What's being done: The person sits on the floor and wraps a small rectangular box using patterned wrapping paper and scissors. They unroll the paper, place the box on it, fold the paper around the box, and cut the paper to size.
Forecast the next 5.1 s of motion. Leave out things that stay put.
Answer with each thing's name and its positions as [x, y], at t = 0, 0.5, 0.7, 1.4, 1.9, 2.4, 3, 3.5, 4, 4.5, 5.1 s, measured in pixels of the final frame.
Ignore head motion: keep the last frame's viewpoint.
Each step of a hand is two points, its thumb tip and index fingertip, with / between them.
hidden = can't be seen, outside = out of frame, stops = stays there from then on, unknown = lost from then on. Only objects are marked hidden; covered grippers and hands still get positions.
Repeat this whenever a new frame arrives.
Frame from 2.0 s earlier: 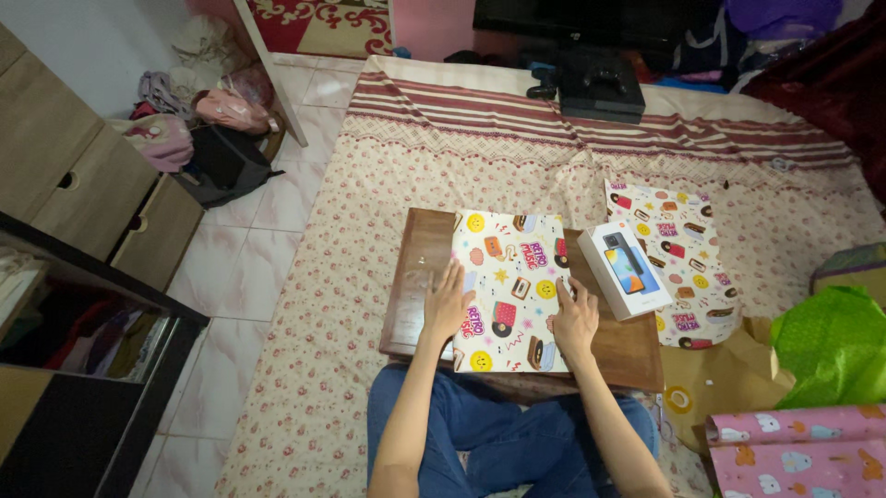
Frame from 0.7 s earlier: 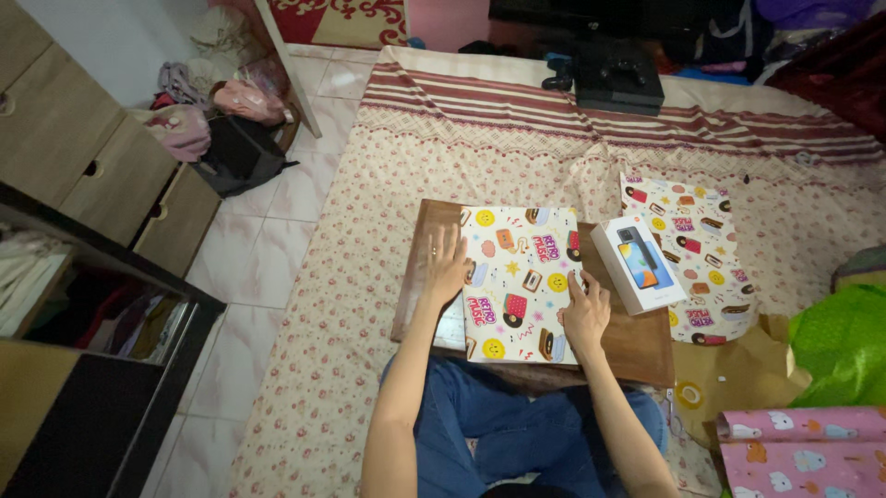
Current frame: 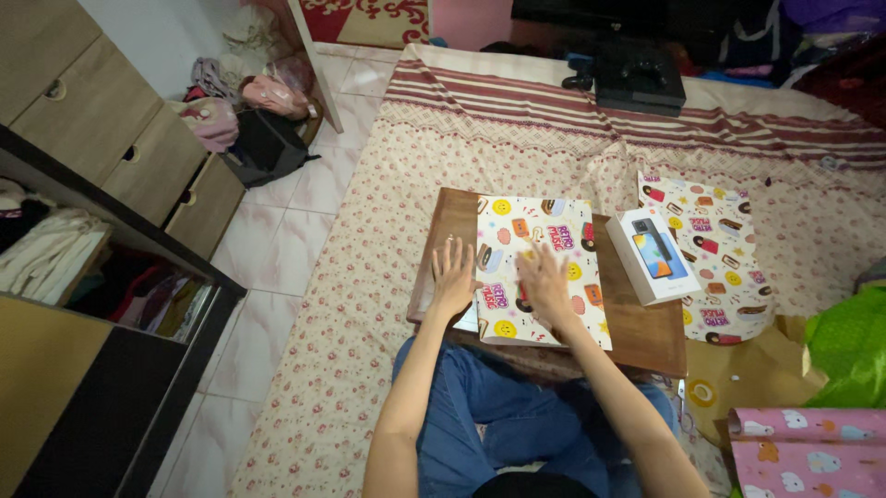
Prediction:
left hand: [481, 285]/[467, 245] [484, 296]/[463, 249] [483, 315]/[464, 261] [470, 341]/[459, 334] [478, 331]/[485, 338] [476, 326]/[482, 333] [485, 329]/[468, 297] [470, 358]/[456, 322] [485, 300]/[476, 279] [491, 304]/[479, 276] [491, 303]/[478, 274]
right hand: [521, 278]/[522, 255] [504, 282]/[505, 255] [503, 282]/[505, 255] [503, 283]/[504, 258] [494, 290]/[496, 265] [495, 288]/[499, 263] [499, 289]/[503, 264] [499, 289]/[503, 264] [507, 283]/[508, 259] [486, 269]/[484, 245] [484, 227]/[488, 205]

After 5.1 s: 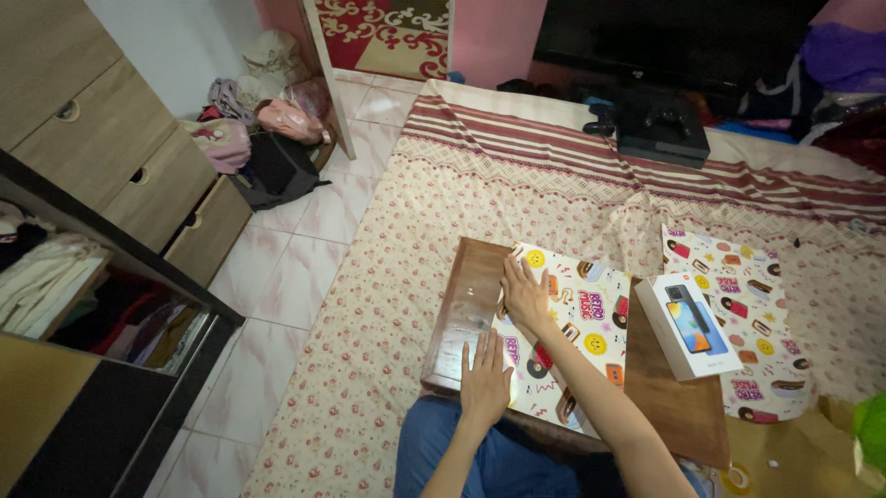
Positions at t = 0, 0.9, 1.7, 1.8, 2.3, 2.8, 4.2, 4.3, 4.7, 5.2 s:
retro music print wrapping paper sheet with white back: [563, 339] [561, 340] [560, 345] [560, 347] [563, 344] [562, 361] [469, 300] [506, 305] [604, 339] [550, 357]
scissors with lilac handles: [714, 484] [714, 484] [714, 484] [714, 484] outside outside [634, 455] [645, 450] [653, 454] [710, 392]
left hand: [511, 369]/[498, 336] [509, 381]/[490, 347] [499, 433]/[492, 400] [524, 435]/[523, 404] [568, 422]/[573, 418] [505, 369]/[506, 362] [506, 339]/[511, 330] [554, 366]/[560, 358] [547, 356]/[550, 352] [538, 254]/[548, 238]
right hand: [504, 281]/[508, 258] [501, 346]/[498, 315] [605, 388]/[613, 363] [672, 436]/[681, 418] outside outside [619, 454]/[624, 434] [628, 455]/[630, 440] [644, 461]/[636, 445] [711, 428]/[687, 437]

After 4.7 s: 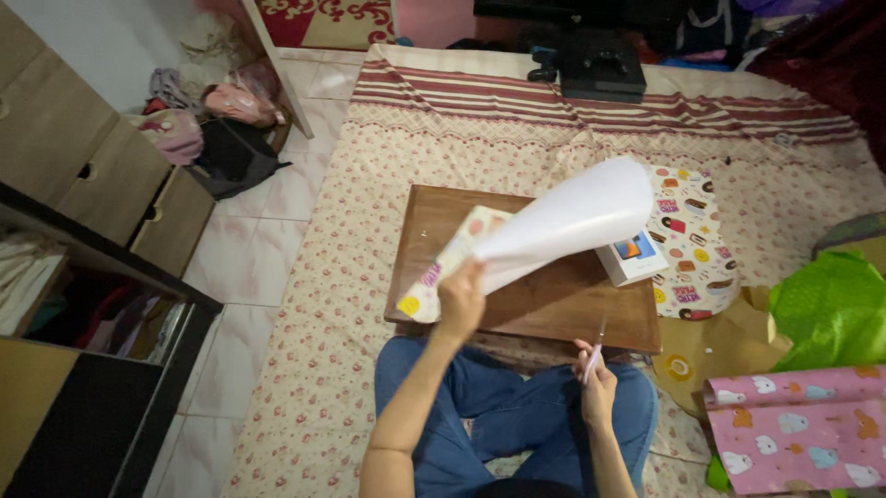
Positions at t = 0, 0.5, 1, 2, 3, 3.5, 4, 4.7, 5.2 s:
retro music print wrapping paper sheet with white back: [526, 238] [483, 263] [505, 278] [526, 276] [532, 259] [519, 268] stops
scissors with lilac handles: [595, 353] [631, 283] [562, 293] [672, 316] [689, 317] [682, 307] [677, 304] [537, 310] [541, 306]
left hand: [479, 261]/[482, 257] [461, 169]/[470, 156] [494, 172]/[517, 147] [488, 275]/[487, 245] [436, 303]/[408, 286] [497, 306]/[480, 276] [517, 295]/[503, 266] [489, 289]/[476, 263] [507, 301]/[501, 277]
right hand: [584, 354]/[578, 344] [625, 306]/[607, 317] [558, 298]/[541, 294] [646, 299]/[653, 301] [661, 301]/[668, 304] [648, 299]/[656, 300] [648, 300]/[663, 301] [540, 326]/[547, 327] [546, 323]/[551, 320]

